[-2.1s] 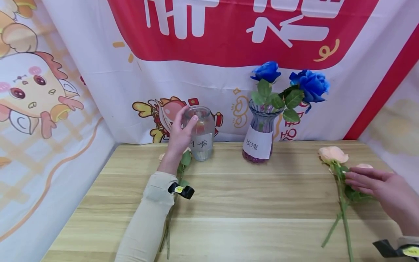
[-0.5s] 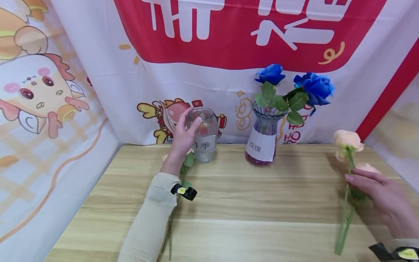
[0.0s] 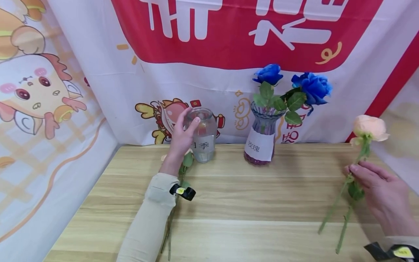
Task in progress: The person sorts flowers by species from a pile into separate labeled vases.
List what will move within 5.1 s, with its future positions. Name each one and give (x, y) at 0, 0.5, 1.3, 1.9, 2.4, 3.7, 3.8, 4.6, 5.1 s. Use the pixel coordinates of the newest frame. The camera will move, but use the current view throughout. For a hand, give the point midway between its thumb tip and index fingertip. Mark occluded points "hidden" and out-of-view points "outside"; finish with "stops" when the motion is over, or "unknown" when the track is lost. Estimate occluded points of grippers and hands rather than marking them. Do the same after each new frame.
large peach rose: (357, 162) (356, 163) (346, 154) (337, 140) (330, 127) (310, 112) (304, 112) (277, 107) (255, 96)
right hand: (350, 164) (349, 160) (331, 157) (317, 141) (301, 127) (281, 109) (276, 109) (249, 106) (230, 99)

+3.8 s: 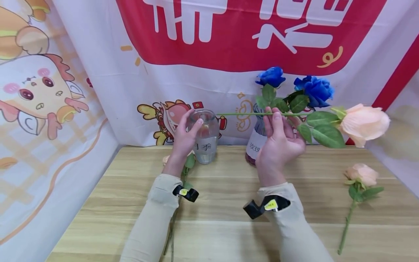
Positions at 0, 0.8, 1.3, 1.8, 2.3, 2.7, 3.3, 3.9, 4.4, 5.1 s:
large peach rose: (308, 114) (280, 109) (258, 98) (242, 93) (218, 100) stops
right hand: (280, 111) (253, 108) (234, 101) (223, 102) (212, 114) (220, 126) (260, 156) (303, 165) (330, 173) (345, 185)

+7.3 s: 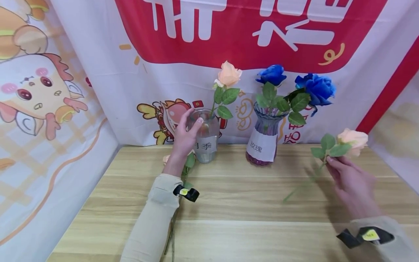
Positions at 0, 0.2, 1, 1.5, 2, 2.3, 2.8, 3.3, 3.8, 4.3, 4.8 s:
large peach rose: (326, 160) (322, 154) (311, 141) (304, 142) (302, 135) (294, 132) (282, 120) (273, 106) (271, 101) (273, 99) (241, 100)
right hand: (325, 151) (323, 147) (309, 138) (300, 139) (297, 134) (286, 130) (274, 119) (265, 105) (263, 100) (261, 99) (230, 102)

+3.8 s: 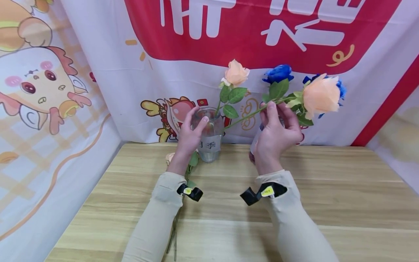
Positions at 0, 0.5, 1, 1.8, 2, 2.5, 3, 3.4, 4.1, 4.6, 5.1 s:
large peach rose: (283, 102) (285, 100) (250, 100) (222, 109) (221, 114) stops
peach rose with thin stem: (176, 187) (176, 187) (176, 187) (176, 187) (176, 187) (176, 187) (176, 187) (176, 187) (177, 190) (171, 176) (161, 149)
left hand: (200, 111) (200, 111) (200, 111) (200, 111) (200, 111) (199, 111) (174, 131) (165, 167) (174, 190) (168, 173) (165, 153)
right hand: (272, 101) (270, 99) (237, 102) (221, 123) (219, 130) (217, 136) stops

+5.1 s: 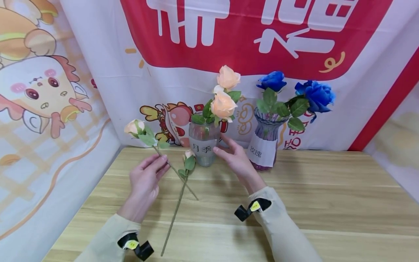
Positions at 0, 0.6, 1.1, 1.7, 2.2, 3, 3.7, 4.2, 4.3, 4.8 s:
peach rose with thin stem: (158, 152) (139, 132) (137, 123) (146, 108) (177, 100) (198, 112) stops
left hand: (161, 156) (152, 132) (154, 119) (163, 110) (186, 110) (185, 128) (177, 171) (181, 181) (181, 182) (184, 187)

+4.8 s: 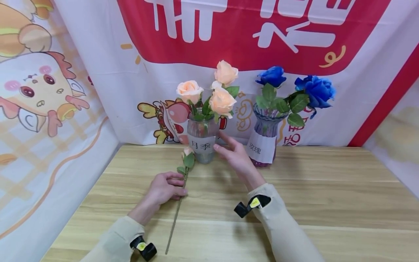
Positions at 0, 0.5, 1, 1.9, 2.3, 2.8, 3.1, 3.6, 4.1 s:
small peach rosebud: (184, 184) (185, 181) (169, 147) (142, 114) (133, 111) (133, 106) (148, 107) (179, 104) (187, 109)
left hand: (183, 185) (182, 179) (168, 144) (155, 111) (147, 107) (150, 106) (162, 106) (185, 109) (186, 119)

